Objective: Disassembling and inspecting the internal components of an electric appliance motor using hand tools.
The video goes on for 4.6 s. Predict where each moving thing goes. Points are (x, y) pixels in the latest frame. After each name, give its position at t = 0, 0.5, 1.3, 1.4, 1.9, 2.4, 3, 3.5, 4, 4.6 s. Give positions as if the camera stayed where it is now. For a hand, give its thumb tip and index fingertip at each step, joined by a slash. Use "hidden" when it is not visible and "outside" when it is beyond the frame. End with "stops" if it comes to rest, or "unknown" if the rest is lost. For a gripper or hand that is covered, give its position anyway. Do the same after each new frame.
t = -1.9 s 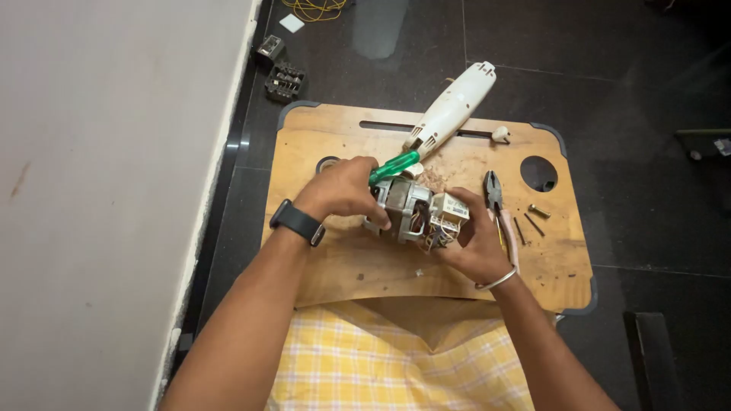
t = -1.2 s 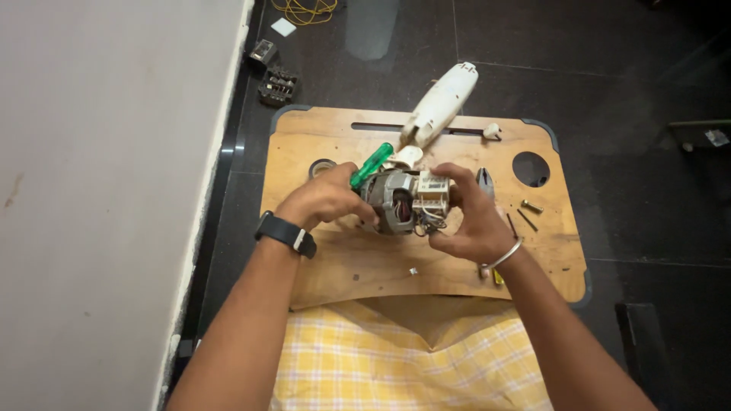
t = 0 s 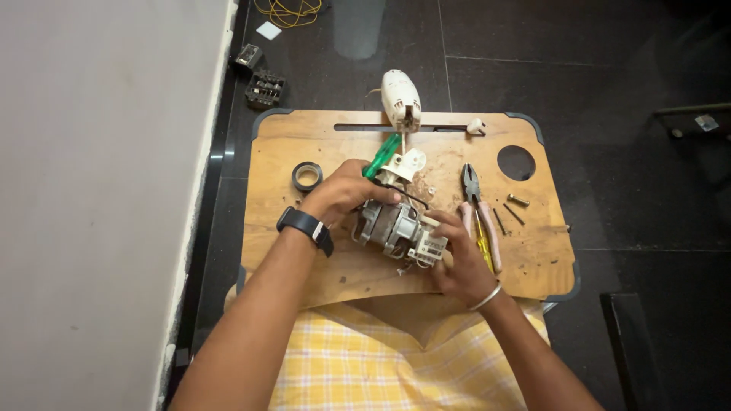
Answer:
green-handled screwdriver: (373, 169) (376, 167) (372, 167) (372, 169) (360, 193) (336, 202) (505, 246) (502, 233) (497, 234) (495, 244)
metal electric motor assembly: (395, 232) (395, 237) (409, 213) (409, 215) (407, 215) (401, 213) (400, 216) (400, 216) (398, 217) (413, 221)
white plastic housing: (401, 100) (403, 103) (392, 104) (389, 106) (381, 129) stops
left hand: (396, 201)/(394, 190) (403, 196)/(397, 182) (410, 188)/(389, 172) (417, 186)/(394, 172) (400, 200)/(380, 201) (378, 199)/(349, 195) (495, 255)/(492, 237) (466, 304)/(451, 298) (369, 209)/(327, 194) (410, 244)/(417, 202)
right hand: (434, 262)/(437, 231) (406, 275)/(434, 218) (421, 236)/(442, 206) (420, 237)/(441, 206) (417, 245)/(441, 197) (415, 240)/(430, 219) (582, 193)/(515, 214) (528, 240)/(525, 243) (525, 243)/(520, 248) (513, 254)/(513, 260)

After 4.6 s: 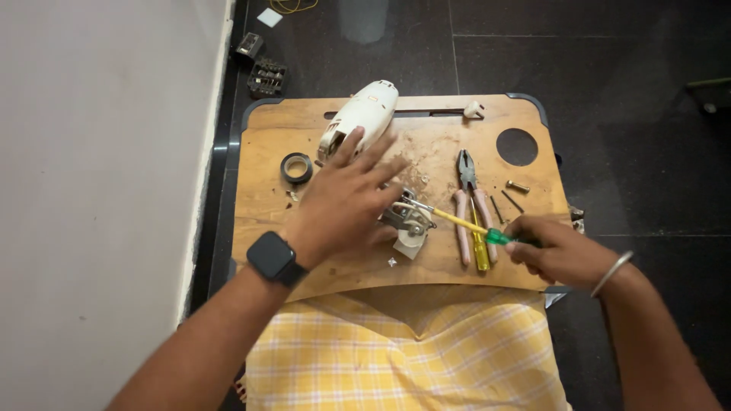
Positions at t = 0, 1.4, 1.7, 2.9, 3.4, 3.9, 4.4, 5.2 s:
green-handled screwdriver: (487, 233) (484, 199) (487, 199) (483, 196) (487, 197) (491, 193) (489, 198) (488, 198)
metal electric motor assembly: (396, 211) (397, 203) (401, 201) (379, 193) stops
left hand: (392, 236)/(397, 192) (399, 208)/(383, 208) (406, 211)/(385, 205) (458, 195)/(466, 193) (463, 199)/(476, 192) (467, 205)/(473, 198) (465, 199)/(471, 199) (468, 206)/(475, 193)
right hand: (505, 243)/(507, 249) (502, 199)/(504, 202) (501, 203)/(504, 206) (499, 195)/(500, 211) (500, 209)/(512, 196) (501, 210)/(516, 192) (512, 190)/(513, 216) (500, 218)/(507, 199)

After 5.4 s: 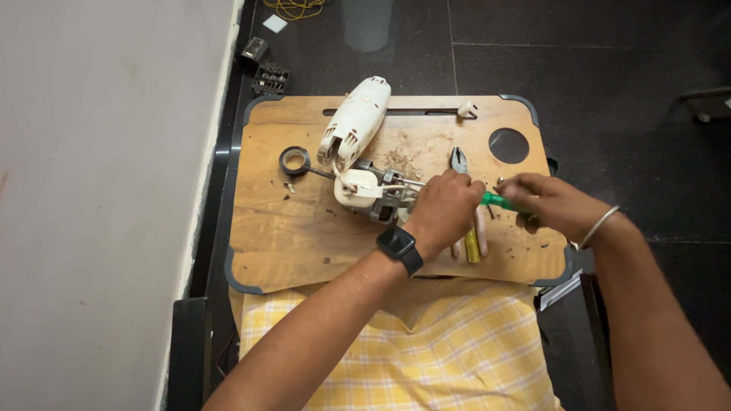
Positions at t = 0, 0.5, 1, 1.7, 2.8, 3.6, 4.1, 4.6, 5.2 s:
left hand: (466, 200)/(472, 199) (468, 204)/(470, 205) (470, 202)/(475, 202) (473, 200)/(476, 198) (470, 202)/(474, 200) (470, 201)/(474, 197) (469, 198)/(474, 194) (464, 217)/(467, 205) (465, 205)/(471, 198)
right hand: (506, 197)/(503, 201) (501, 212)/(511, 201) (496, 215)/(508, 196) (503, 192)/(506, 212) (506, 193)/(510, 215) (501, 210)/(504, 209) (495, 214)/(500, 204) (495, 226)/(508, 201) (499, 202)/(503, 200)

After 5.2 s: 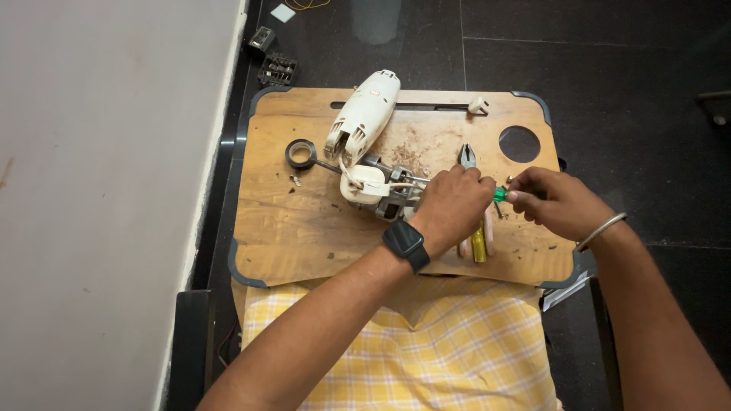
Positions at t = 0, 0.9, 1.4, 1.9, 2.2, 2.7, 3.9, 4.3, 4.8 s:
right hand: (507, 197)/(511, 195) (512, 189)/(513, 214) (521, 196)/(516, 207) (509, 196)/(510, 204) (507, 205)/(508, 205) (505, 209)/(506, 206) (512, 181)/(506, 202) (506, 192)/(509, 196) (504, 210)/(512, 197)

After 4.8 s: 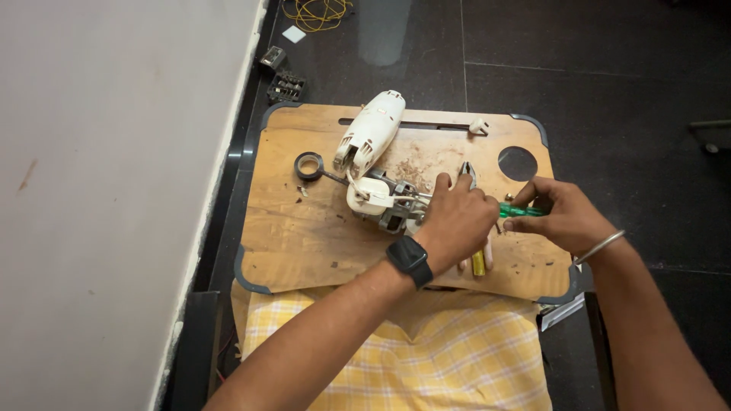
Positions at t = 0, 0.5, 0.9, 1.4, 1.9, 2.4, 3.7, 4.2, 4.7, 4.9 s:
green-handled screwdriver: (503, 210) (500, 206) (499, 210) (499, 216) (491, 227) (487, 234) (490, 233) (498, 227) stops
left hand: (476, 218)/(479, 217) (475, 213)/(481, 208) (471, 212)/(480, 203) (480, 210)/(482, 214) (479, 214)/(481, 214) (482, 221)/(477, 219) (476, 225)/(477, 220) (475, 232)/(480, 226) stops
right hand: (504, 225)/(512, 213) (509, 212)/(518, 207) (519, 198)/(515, 219) (518, 211)/(514, 226) (493, 225)/(494, 234) (486, 234)/(491, 236) (496, 232)/(496, 243) (496, 240)/(506, 235) (492, 235)/(503, 239) (492, 235)/(505, 240)

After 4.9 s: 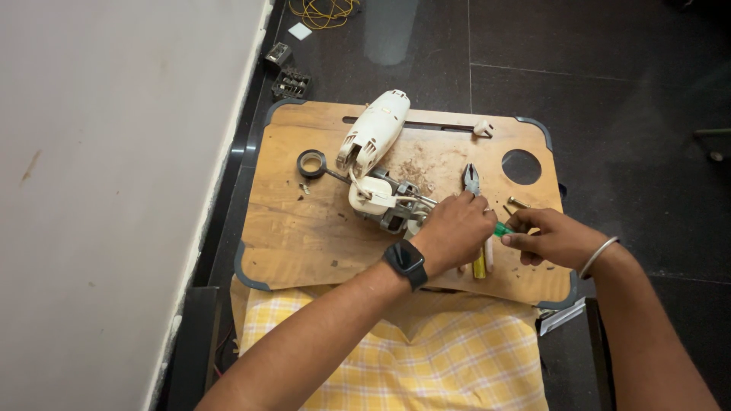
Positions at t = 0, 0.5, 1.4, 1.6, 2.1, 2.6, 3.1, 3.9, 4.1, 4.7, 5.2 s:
green-handled screwdriver: (499, 229) (499, 229) (504, 217) (500, 204) (327, 163) (334, 171) (367, 205) (367, 203) (367, 203) (378, 198) (365, 193)
left hand: (474, 232)/(480, 224) (475, 232)/(481, 223) (437, 202)/(435, 198) (474, 207)/(459, 199) (328, 135)/(341, 159) (383, 174)/(355, 162) (375, 217)/(370, 199) (383, 211)/(367, 197) (381, 212)/(367, 197) (413, 226)/(375, 187) (407, 209)/(364, 189)
right hand: (498, 237)/(509, 243) (501, 231)/(508, 239) (518, 224)/(518, 236) (514, 214)/(508, 226) (437, 190)/(435, 188) (420, 206)/(423, 207) (423, 198)/(425, 196) (410, 231)/(430, 215) (412, 224)/(433, 218) (415, 232)/(422, 225) (417, 206)/(422, 200)

